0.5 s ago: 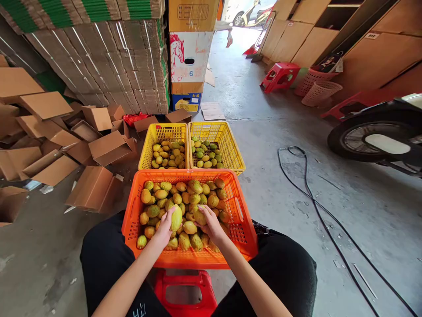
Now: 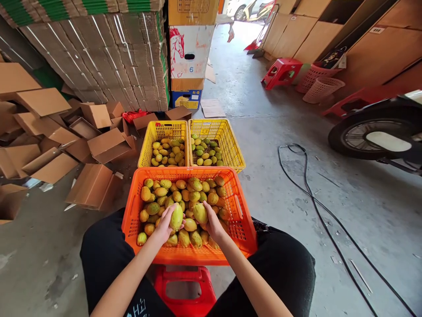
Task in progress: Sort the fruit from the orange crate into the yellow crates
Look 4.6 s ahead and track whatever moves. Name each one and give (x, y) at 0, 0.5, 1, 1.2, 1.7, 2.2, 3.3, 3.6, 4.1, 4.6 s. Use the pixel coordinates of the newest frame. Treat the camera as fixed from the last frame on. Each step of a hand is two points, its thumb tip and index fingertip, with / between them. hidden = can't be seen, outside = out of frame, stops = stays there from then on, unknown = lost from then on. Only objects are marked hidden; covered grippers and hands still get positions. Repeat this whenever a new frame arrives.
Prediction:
left hand: (177, 203)/(178, 207) (180, 206)/(175, 203) (181, 206)/(179, 206) (182, 207)/(176, 207) (175, 201)/(176, 205) (167, 201)/(173, 207) (171, 203)/(176, 205) (178, 203)/(175, 208) stops

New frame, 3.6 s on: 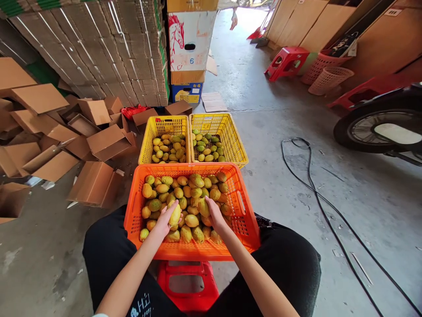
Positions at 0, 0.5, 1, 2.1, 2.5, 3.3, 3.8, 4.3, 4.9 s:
left hand: (180, 200)/(177, 205) (177, 200)/(179, 202) (178, 200)/(177, 203) (170, 198)/(175, 202) (181, 201)/(177, 203) (174, 198)/(177, 201) (182, 201)/(174, 203) unknown
right hand: (204, 196)/(202, 201) (200, 199)/(203, 200) (203, 197)/(202, 204) (202, 200)/(198, 204) (193, 205)/(198, 202) (200, 201)/(197, 203) (195, 202)/(201, 202) (204, 200)/(201, 204) (199, 200)/(201, 202)

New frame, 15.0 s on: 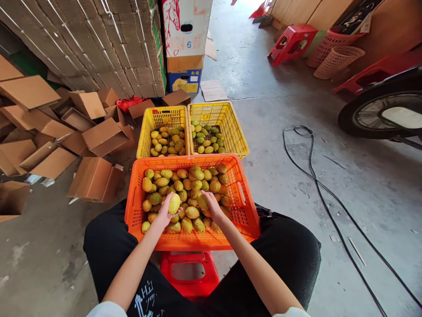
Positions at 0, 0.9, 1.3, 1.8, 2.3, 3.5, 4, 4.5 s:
left hand: (174, 191)/(178, 198) (181, 196)/(178, 198) (181, 197)/(177, 197) (177, 195)/(179, 198) (182, 198)/(180, 199) (186, 199)/(178, 198) (174, 193)/(174, 197) (177, 192)/(176, 198)
right hand: (201, 191)/(202, 194) (203, 194)/(202, 196) (195, 195)/(200, 195) (201, 195)/(199, 198) (195, 198)/(196, 196) (193, 197)/(196, 196) (200, 192)/(198, 196) (199, 191)/(198, 195)

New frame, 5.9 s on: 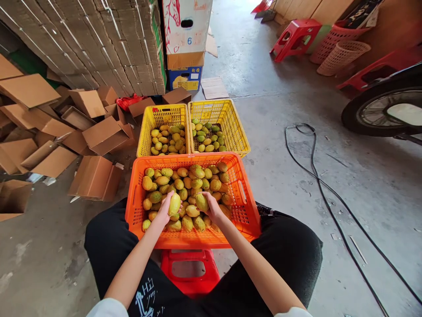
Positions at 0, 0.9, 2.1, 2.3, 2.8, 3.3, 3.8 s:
yellow-green oval fruit: (174, 204) (175, 206) (161, 150) (162, 121) hidden hidden hidden
left hand: (174, 191)/(178, 196) (174, 195)/(180, 197) (150, 153)/(162, 150) (138, 149)/(149, 145) (167, 188)/(164, 185) (158, 205)/(160, 196) (180, 198)/(182, 187)
right hand: (201, 192)/(199, 194) (200, 196)/(203, 197) (194, 236)/(193, 236) (197, 233)/(196, 232) (193, 233)/(191, 231) (192, 229)/(190, 225) (189, 225)/(186, 221)

